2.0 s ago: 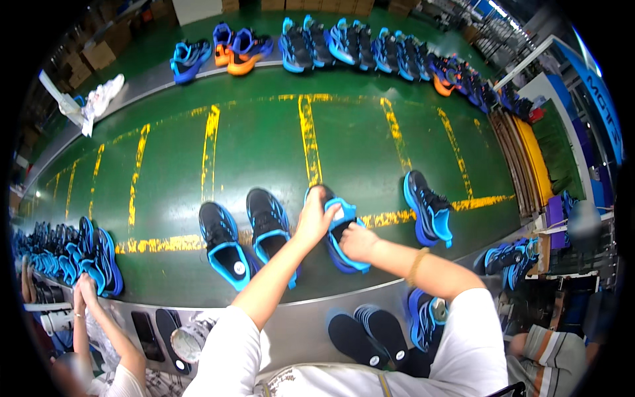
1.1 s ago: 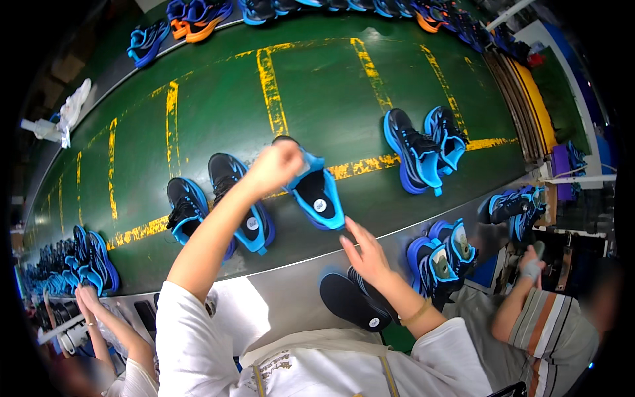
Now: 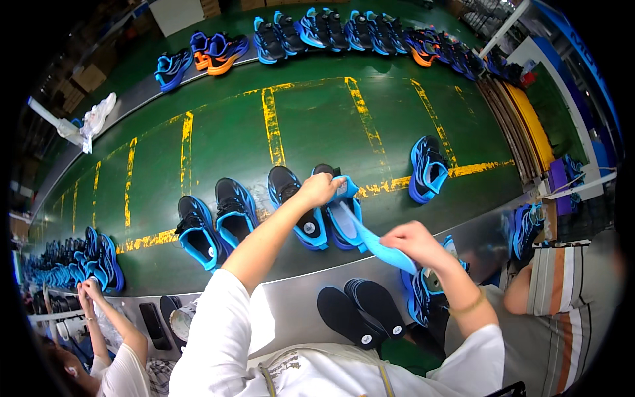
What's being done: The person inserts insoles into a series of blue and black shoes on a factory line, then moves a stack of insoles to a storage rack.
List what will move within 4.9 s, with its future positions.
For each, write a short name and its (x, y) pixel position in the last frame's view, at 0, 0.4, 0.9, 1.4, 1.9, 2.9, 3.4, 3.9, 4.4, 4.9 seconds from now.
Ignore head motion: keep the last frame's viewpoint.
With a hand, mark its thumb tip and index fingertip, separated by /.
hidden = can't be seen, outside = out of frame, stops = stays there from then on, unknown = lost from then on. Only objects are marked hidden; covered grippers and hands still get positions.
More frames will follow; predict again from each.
black insole with blue underside: (375, 243) (343, 211) (374, 246) (385, 294) (414, 288) stops
left hand: (346, 179)/(329, 188) (341, 184)/(330, 178) (339, 196)/(339, 191) (179, 284)/(179, 286) (201, 309)/(197, 301) (509, 368)/(514, 362) (540, 371)/(546, 369) (552, 354)/(559, 353) (550, 357)/(558, 350) outside
right hand: (385, 242)/(388, 246) (348, 224)/(352, 225) (393, 275)/(398, 271) (395, 319)/(401, 305) (376, 368)/(383, 361) outside unknown

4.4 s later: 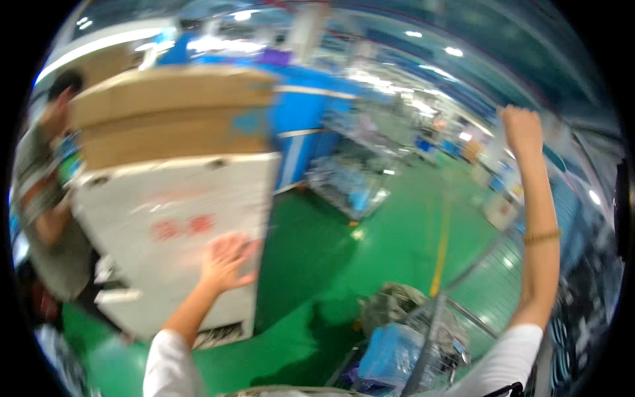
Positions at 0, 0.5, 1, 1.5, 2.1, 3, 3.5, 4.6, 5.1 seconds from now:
black insole with blue underside: hidden (107, 379) (54, 308) (33, 212) (36, 199) (42, 202) stops
left hand: (253, 276)/(253, 245) (94, 379)/(118, 371) (50, 305)/(55, 307) (23, 210)/(23, 209) (38, 191)/(37, 195) stops
right hand: (505, 117)/(508, 119) (118, 386)/(109, 379) (59, 317)/(60, 307) (33, 215)/(35, 215) (36, 197)/(37, 198) (41, 205)/(42, 205) (41, 208)/(43, 208) (33, 208)/(34, 210) (34, 213)/(33, 211)

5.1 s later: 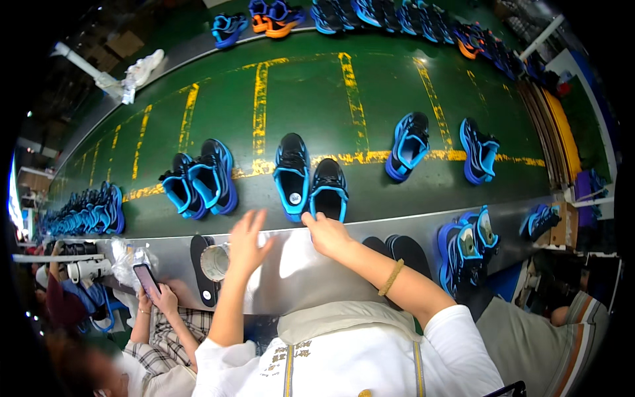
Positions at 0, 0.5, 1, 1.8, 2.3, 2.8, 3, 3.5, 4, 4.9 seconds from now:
black and blue sneaker: (292, 177) (296, 173) (295, 222) stops
black and blue sneaker: (328, 191) (335, 170) (333, 259) (347, 253) stops
black and blue sneaker: (408, 146) (408, 146) (408, 146) (404, 152) (396, 156) (394, 154) (400, 155) (397, 156) (398, 153) (388, 143)
black and blue sneaker: (478, 151) (478, 151) (478, 151) (478, 151) (478, 151) (478, 151) (478, 151) (478, 151) (478, 151) (432, 155)
black insole with blue underside: (328, 204) (333, 180) (330, 285) hidden hidden hidden hidden hidden hidden hidden
black insole with blue underside: (375, 248) (375, 248) (375, 248) (391, 264) (435, 171) (404, 161) (409, 167) (402, 164) (407, 167) (397, 152)
left hand: (270, 240)/(261, 211) (279, 226)/(279, 197) (234, 233)/(225, 218) (401, 120)/(392, 120) (400, 136)/(389, 131) (398, 138)/(386, 133) (405, 139)/(393, 134) (401, 138)/(397, 140) (404, 150)/(403, 135) (396, 130)/(396, 125)
right hand: (316, 234)/(308, 222) (311, 210)/(310, 197) (344, 301)/(336, 289) (395, 296)/(401, 278) (448, 200)/(452, 196) (404, 175)/(410, 169) (415, 182)/(418, 181) (404, 176)/(402, 174) (404, 196)/(410, 195) (431, 187)/(435, 179)

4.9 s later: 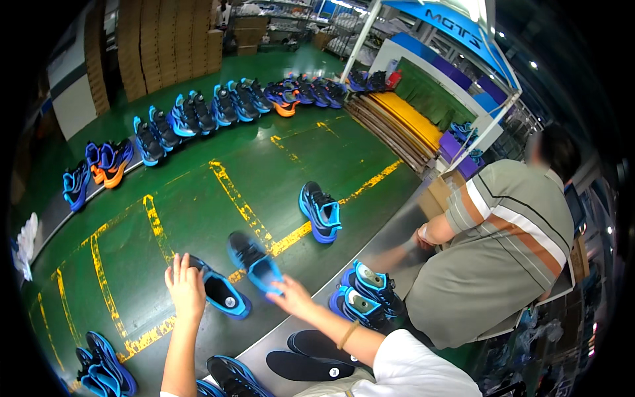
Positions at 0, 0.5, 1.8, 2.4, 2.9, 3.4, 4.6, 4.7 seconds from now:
black and blue sneaker: (256, 264) (247, 281) (247, 282) (249, 280) (248, 278) (245, 281) (234, 277) (234, 277)
black and blue sneaker: (319, 211) (319, 211) (319, 211) (319, 211) (319, 211) (319, 211) (261, 250) (259, 250)
black insole with blue underside: (322, 346) (322, 345) (257, 284) (259, 282) (260, 284) (250, 281) (253, 286) (253, 286)
black insole with blue underside: (306, 367) (306, 367) (306, 367) (306, 367) (306, 367) (306, 367) (320, 344) (322, 337)
left hand: (199, 274)/(195, 271) (239, 278)/(229, 253) (236, 264)/(234, 274) (239, 266)/(238, 272) (249, 277)/(239, 266) (225, 272)/(221, 265) (268, 238)/(257, 234) (260, 228)/(253, 232)
right hand: (271, 296)/(273, 284) (333, 357)/(328, 342) (273, 295)/(275, 293) (267, 290)/(268, 285) (270, 301)/(267, 293) (294, 265)/(289, 254) (345, 363)/(338, 341) (347, 353)/(341, 330)

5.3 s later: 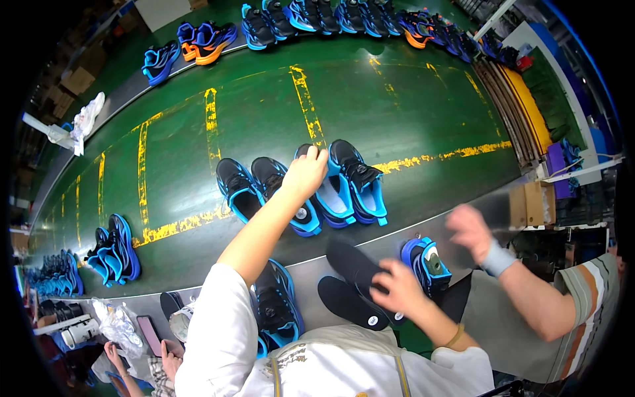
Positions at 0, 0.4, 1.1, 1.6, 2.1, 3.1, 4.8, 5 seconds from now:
black and blue sneaker: (239, 190) (239, 190) (247, 204) (245, 202) (245, 202) hidden hidden hidden
black and blue sneaker: (282, 194) (282, 194) (293, 201) (287, 196) (287, 196) hidden hidden hidden
black and blue sneaker: (326, 189) (334, 187) (342, 184) (342, 184) (342, 184) hidden hidden hidden
black and blue sneaker: (359, 182) (363, 180) (368, 172) (375, 174) (396, 198) hidden hidden hidden
black insole with blue underside: (359, 272) (374, 280) (374, 280) (374, 280) (374, 280) hidden hidden hidden
left hand: (323, 165)/(323, 150) (327, 177)/(326, 163) (278, 162)/(284, 165) (183, 302)/(181, 301) (218, 296)/(213, 297) outside unknown
right hand: (375, 289)/(377, 278) (369, 218)/(377, 207) (355, 227)/(354, 197) (367, 207)/(376, 186) (377, 352)/(379, 347) unknown

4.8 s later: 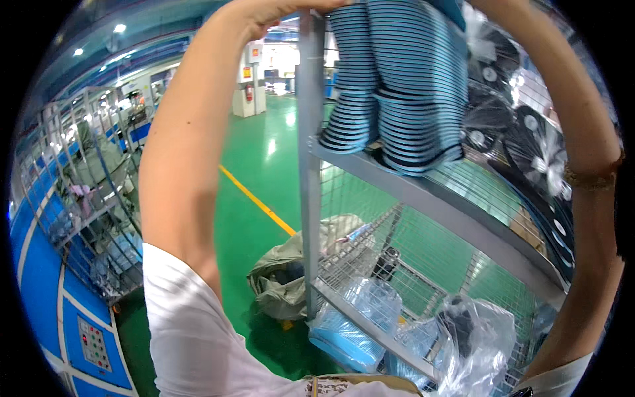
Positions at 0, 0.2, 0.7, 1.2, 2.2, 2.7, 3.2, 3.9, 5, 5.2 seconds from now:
black insole with blue underside: (446, 10) (543, 50) hidden hidden hidden hidden hidden hidden hidden hidden
left hand: (316, 2)/(319, 11) (334, 9)/(329, 7) (291, 11)/(277, 7) outside/(270, 8) outside (339, 12)/(325, 18) (339, 10)/(332, 14) unknown

